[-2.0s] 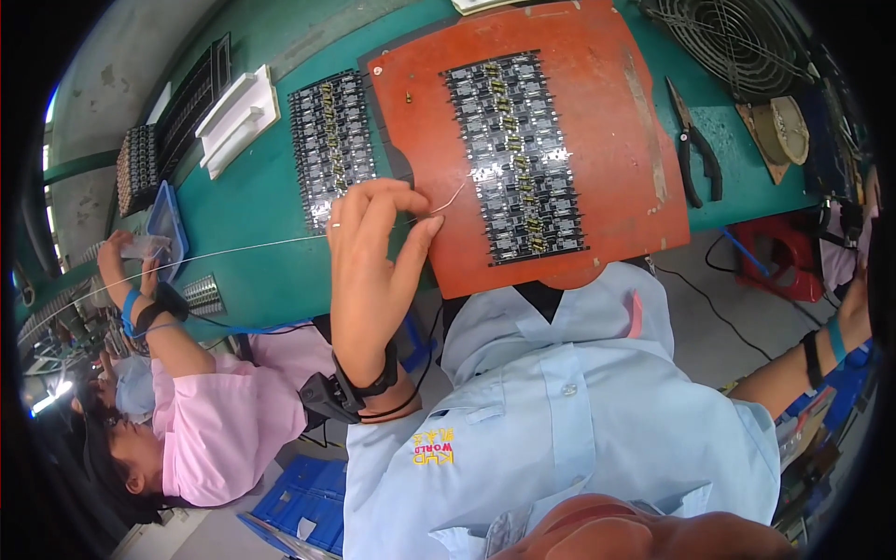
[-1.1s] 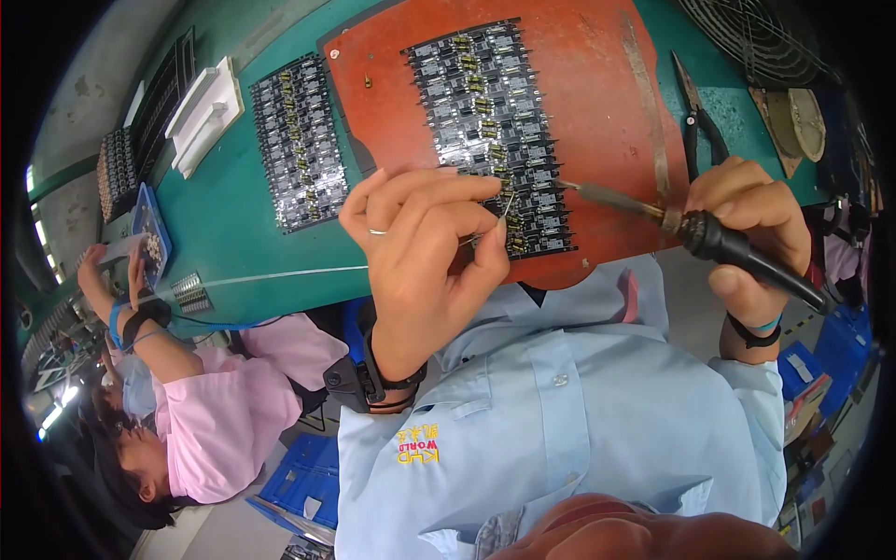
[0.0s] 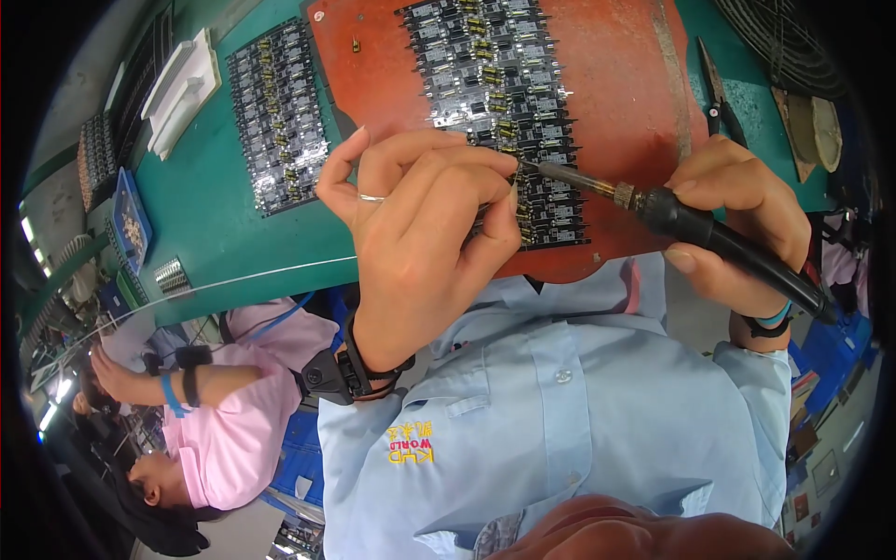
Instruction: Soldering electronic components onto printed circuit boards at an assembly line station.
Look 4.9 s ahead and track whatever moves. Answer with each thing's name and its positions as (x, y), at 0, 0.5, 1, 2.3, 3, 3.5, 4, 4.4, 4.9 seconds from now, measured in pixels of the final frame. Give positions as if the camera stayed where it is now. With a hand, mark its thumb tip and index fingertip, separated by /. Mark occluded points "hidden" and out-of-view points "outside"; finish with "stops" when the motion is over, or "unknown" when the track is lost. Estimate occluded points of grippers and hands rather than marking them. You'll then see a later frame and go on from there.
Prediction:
black soldering iron: (666, 213) (668, 217) (665, 207) (702, 193) (664, 183) (664, 186) (675, 187) (658, 178) (656, 183)
thin silver solder wire: (266, 272) (264, 275) (262, 258) (233, 235) (235, 208) (252, 235) (249, 237) (251, 238) (249, 258)
left hand: (491, 193)/(489, 199) (488, 198)/(486, 204) (486, 192)/(485, 197) (465, 191)/(447, 181) (481, 172)/(480, 158) (477, 184)/(483, 178) (479, 168)/(488, 165) (477, 161)/(492, 159) (471, 166)/(485, 162)
right hand: (673, 264)/(686, 198) (678, 272)/(693, 205) (677, 266)/(690, 192) (704, 231)/(726, 178) (672, 220)/(687, 170) (673, 220)/(685, 172) (686, 232)/(698, 173) (673, 242)/(684, 168) (672, 240)/(683, 168)

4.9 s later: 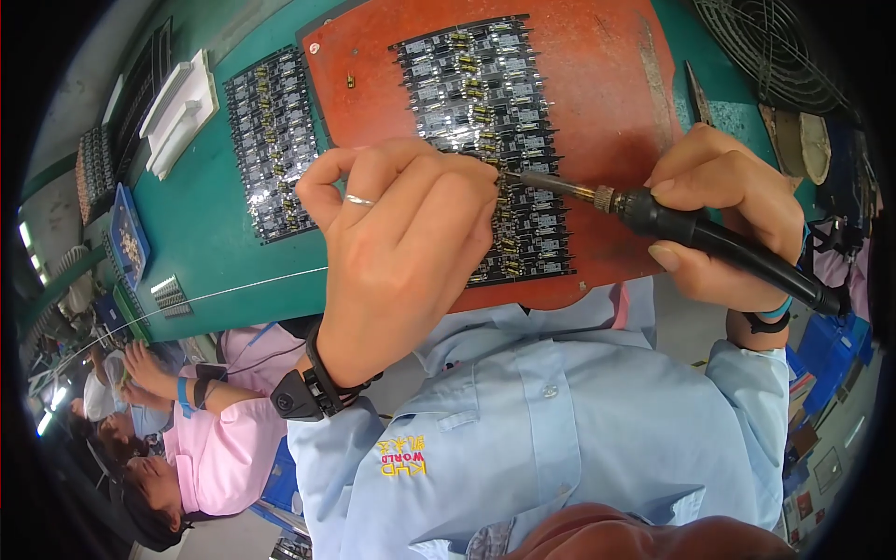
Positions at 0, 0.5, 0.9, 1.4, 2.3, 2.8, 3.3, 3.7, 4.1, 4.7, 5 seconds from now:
black soldering iron: (644, 213) (685, 196) (658, 192) (646, 186) (667, 187) (648, 184) (639, 185) (727, 185) (856, 249) hidden hidden
thin silver solder wire: (252, 284) (243, 242) (239, 259) (248, 222) (245, 234) (249, 237) (249, 256) (236, 259) (203, 257) (177, 361) (265, 319)
black-handled pliers: (699, 105) (699, 105) (699, 105) (699, 105) (699, 105) (699, 105) (699, 105) (699, 105) (699, 105) (699, 105) (747, 168)
left hand: (466, 197)/(479, 196) (470, 195)/(470, 192) (452, 184)/(449, 171) (464, 183)/(467, 159) (458, 183)/(468, 181) (463, 170)/(477, 166) (451, 169)/(466, 166) (458, 168)/(464, 167) (447, 161)/(452, 155) (468, 305)/(464, 300) (558, 364)/(562, 350)
right hand: (660, 267)/(670, 198) (695, 257)/(708, 179) (675, 252)/(682, 176) (663, 243)/(670, 169) (678, 246)/(685, 170) (666, 247)/(672, 169) (653, 243)/(662, 169) (727, 252)/(749, 179) (860, 278)/(863, 262) (862, 220)/(854, 185) (732, 149)/(737, 148)

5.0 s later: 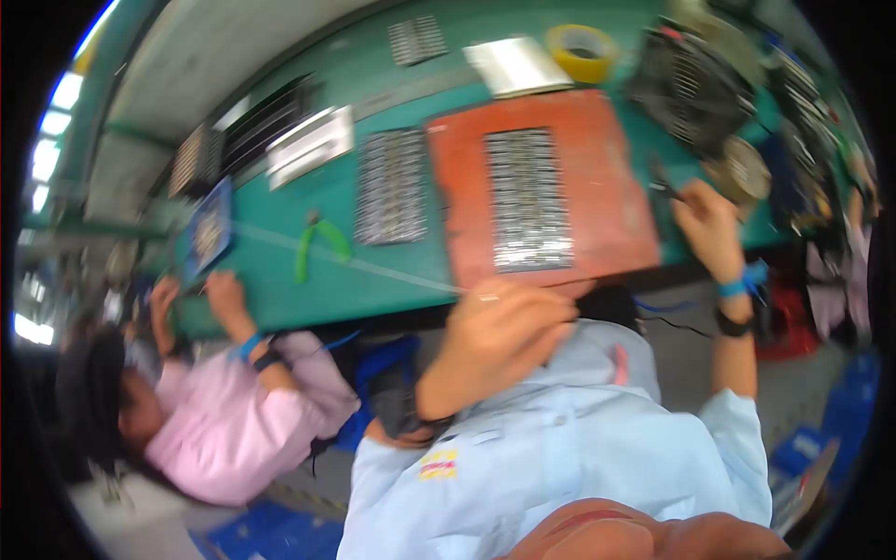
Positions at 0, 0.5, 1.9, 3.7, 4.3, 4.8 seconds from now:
thin silver solder wire: (364, 266) (262, 241) hidden (348, 287) (352, 296) (348, 300)
black-handled pliers: (668, 190) (388, 284) hidden hidden hidden hidden
green-handled cutters: (316, 235) (316, 235) (596, 299) (578, 295) (553, 310) (552, 311)
small brass component: (449, 152) (449, 152) (449, 152) (513, 271) (533, 293) (532, 296)
left hand: (563, 332)/(564, 313) (375, 295)/(376, 272) (568, 291)/(557, 280) (502, 276)/(499, 266) (520, 296)/(518, 286) (518, 302)/(515, 289)
right hand: (682, 205)/(687, 204) (577, 314)/(569, 292) (573, 302)/(543, 230) (584, 316)/(567, 321) (560, 318)/(534, 320) (555, 322)/(535, 321)

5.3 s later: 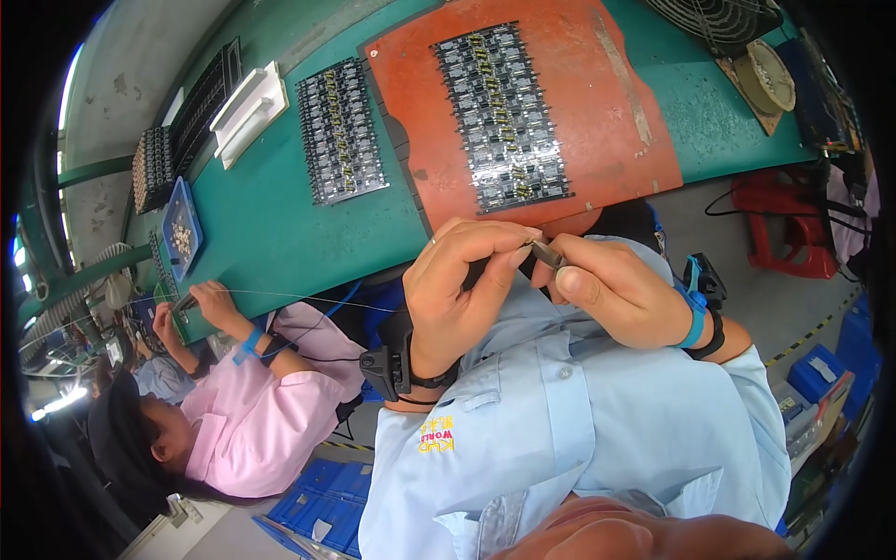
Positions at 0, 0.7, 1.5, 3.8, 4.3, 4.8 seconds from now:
black soldering iron: hidden hidden hidden hidden (775, 162) (559, 135)
thin silver solder wire: (301, 295) (298, 296) (304, 295) (287, 263) (302, 279) (297, 291)
green-handled cutters: (554, 260) (557, 259) (570, 264) (698, 86) stops
small brass component: (529, 242) (530, 240) (538, 243) (512, 159) (555, 199) (556, 225)
left hand: (510, 249)/(506, 236) (514, 249)/(511, 235) (517, 249)/(513, 238) (488, 187)/(489, 173) (537, 214)/(528, 202) (541, 238)/(536, 223)

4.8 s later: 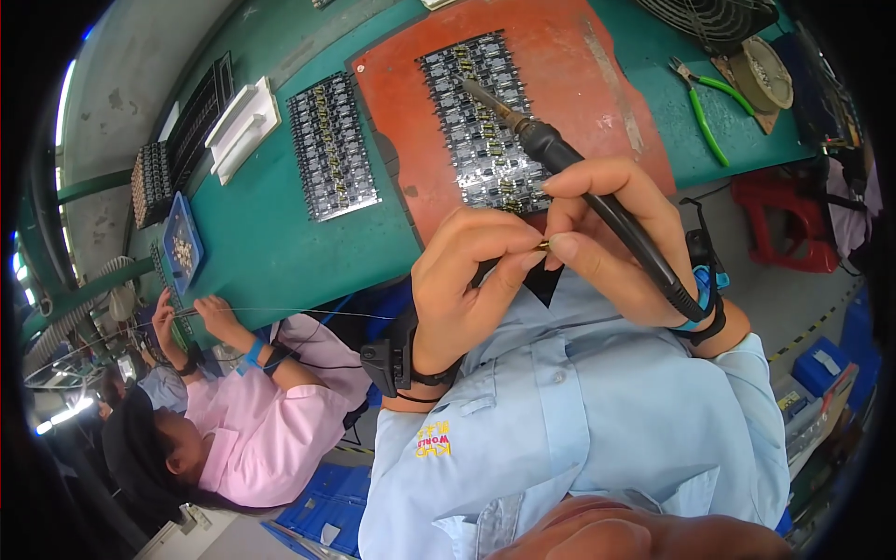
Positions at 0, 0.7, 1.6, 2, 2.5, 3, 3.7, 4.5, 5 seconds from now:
black soldering iron: (549, 147) (662, 105) (682, 141) (667, 140) (640, 183) (626, 176) (622, 176) (614, 173) (614, 174)
thin silver solder wire: (294, 311) (293, 277) (306, 256) (307, 254) (309, 252) (315, 247) stops
small brass component: (543, 245) (496, 176) stops
left hand: (533, 251)/(528, 237) (479, 187)/(480, 176) (475, 185)/(478, 172) unknown
right hand: (560, 247)/(544, 191) (711, 210)/(688, 97) (715, 197)/(695, 122) (715, 205)/(682, 125) (683, 228)/(667, 168) (673, 223)/(650, 164) (664, 206)/(643, 153) (655, 206)/(633, 149) (659, 213)/(635, 154)

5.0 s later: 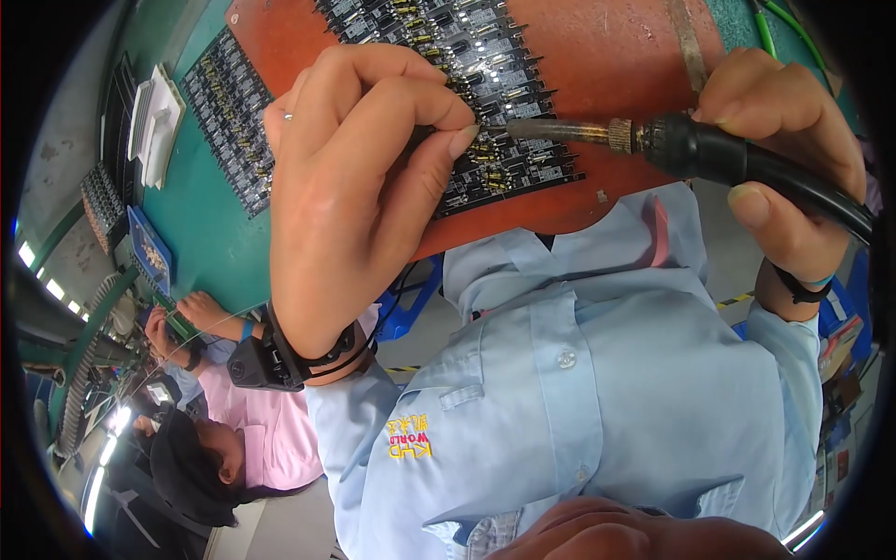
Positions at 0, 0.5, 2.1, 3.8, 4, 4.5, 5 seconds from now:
right hand: (737, 231)/(717, 120) (730, 245)/(712, 127) (733, 218)/(724, 124) (764, 218)/(755, 128) (769, 219)/(760, 133) (779, 223)/(770, 139) (806, 223)/(799, 159)

